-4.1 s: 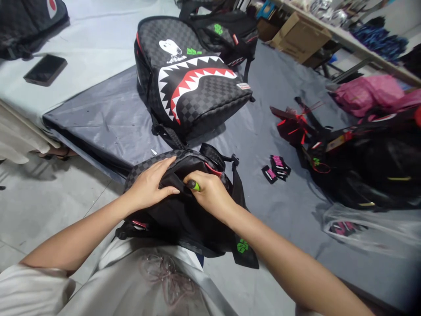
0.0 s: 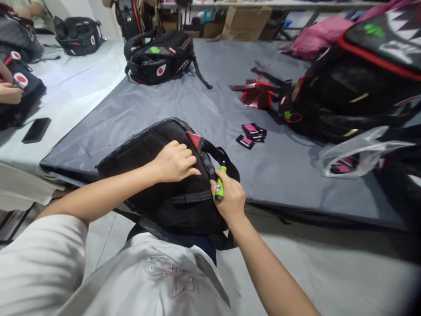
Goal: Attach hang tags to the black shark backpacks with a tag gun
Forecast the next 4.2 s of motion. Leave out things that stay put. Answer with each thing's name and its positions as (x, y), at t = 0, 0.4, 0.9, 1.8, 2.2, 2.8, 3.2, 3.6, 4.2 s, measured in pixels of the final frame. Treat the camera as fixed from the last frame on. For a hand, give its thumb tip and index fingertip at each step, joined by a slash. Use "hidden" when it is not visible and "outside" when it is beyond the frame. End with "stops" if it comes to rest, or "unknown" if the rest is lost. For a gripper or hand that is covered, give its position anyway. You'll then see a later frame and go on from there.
black checkered shark backpack: (168, 180) (175, 178) (172, 172) (160, 169) (158, 169) (158, 171) (164, 174) (168, 186) (165, 192)
green pen-shaped tool: (220, 183) (222, 183) (252, 189) (237, 181) (236, 180) (239, 181) (243, 185) (198, 192) (196, 198)
left hand: (202, 177)/(189, 165) (183, 146)/(167, 141) (208, 183)/(198, 169) (204, 186)/(197, 176) (204, 185)/(197, 176) (204, 186)/(198, 175) (201, 182)/(195, 173) (193, 151)/(207, 131) (174, 164)/(196, 130)
right hand: (212, 181)/(214, 172) (213, 181)/(216, 174) (228, 177)/(237, 169) (213, 171)/(214, 178) (213, 171)/(214, 178) (214, 172)/(215, 177) (218, 175)/(220, 176) (188, 183)/(184, 170) (186, 190)/(179, 178)

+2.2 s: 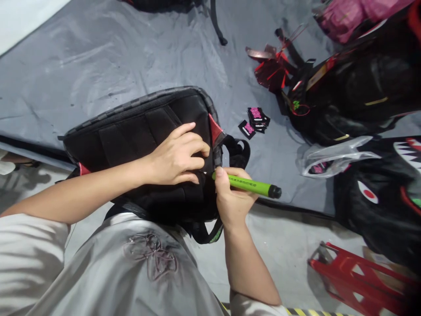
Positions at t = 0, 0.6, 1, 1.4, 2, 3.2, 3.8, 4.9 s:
black checkered shark backpack: (145, 154) (145, 157) (153, 162) (157, 177) (152, 183) (150, 174) (149, 175) (152, 178)
green pen-shaped tool: (247, 184) (249, 185) (252, 189) (199, 197) (194, 201) (190, 166) (186, 168) (187, 171)
left hand: (205, 184)/(196, 168) (203, 183)/(196, 167) (201, 178)/(194, 164) (197, 135)/(225, 108) (166, 146)/(208, 104) (170, 133)/(190, 85) stops
right hand: (218, 167)/(217, 174) (219, 169)/(217, 173) (224, 173)/(224, 172) (186, 179)/(185, 166) (180, 187)/(175, 173) (183, 165)/(174, 156) (179, 164)/(175, 155) (180, 166)/(178, 156)

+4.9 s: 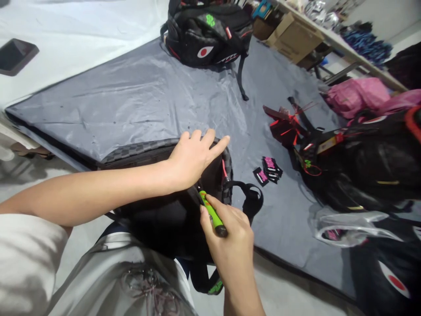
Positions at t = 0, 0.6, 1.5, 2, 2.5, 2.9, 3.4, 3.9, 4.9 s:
black checkered shark backpack: (171, 206) (175, 209) (164, 222) (159, 209) (158, 204) (156, 204) (155, 202) (158, 200) (165, 194)
green pen-shaped tool: (211, 212) (210, 206) (188, 202) (186, 188) (184, 187) (183, 183) (183, 183) (183, 187) (273, 177)
left hand: (200, 166)/(227, 135) (186, 166)/(224, 131) (165, 159)/(194, 126) (168, 153)/(199, 125) stops
right hand: (204, 204)/(204, 194) (202, 202)/(202, 191) (183, 199)/(182, 185) (177, 184)/(178, 172) (175, 180)/(177, 168) (177, 183)/(179, 171) (175, 182)/(178, 168) (174, 181)/(177, 167) (261, 177)/(270, 174)

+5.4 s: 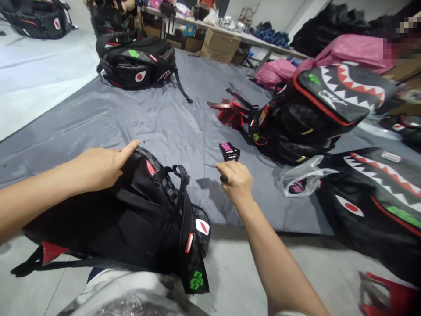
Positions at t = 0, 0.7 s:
black checkered shark backpack: (118, 215) (116, 240)
green pen-shaped tool: (225, 178) (152, 199)
black and pink hang tag: (198, 170) (131, 192)
left hand: (120, 168)/(136, 142) (113, 177)/(121, 149)
right hand: (224, 171)/(215, 168) (156, 196)/(140, 190)

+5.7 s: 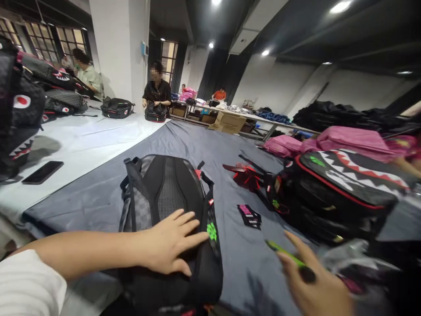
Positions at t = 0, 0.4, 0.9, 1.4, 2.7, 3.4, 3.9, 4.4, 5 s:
black checkered shark backpack: (170, 224) (155, 265) (159, 253) (158, 257) (152, 235) (151, 235) (158, 253) (155, 273) outside
green pen-shaped tool: hidden (178, 312) (226, 303) (222, 288) (232, 260) (231, 256) (229, 254) (237, 287) outside
left hand: (193, 287)/(208, 243) outside (222, 273)/(215, 256) (198, 228)/(191, 211) (200, 252)/(194, 239) (200, 251)/(193, 238) (199, 250)/(193, 236) (188, 249)/(186, 234) (200, 292)/(198, 278)

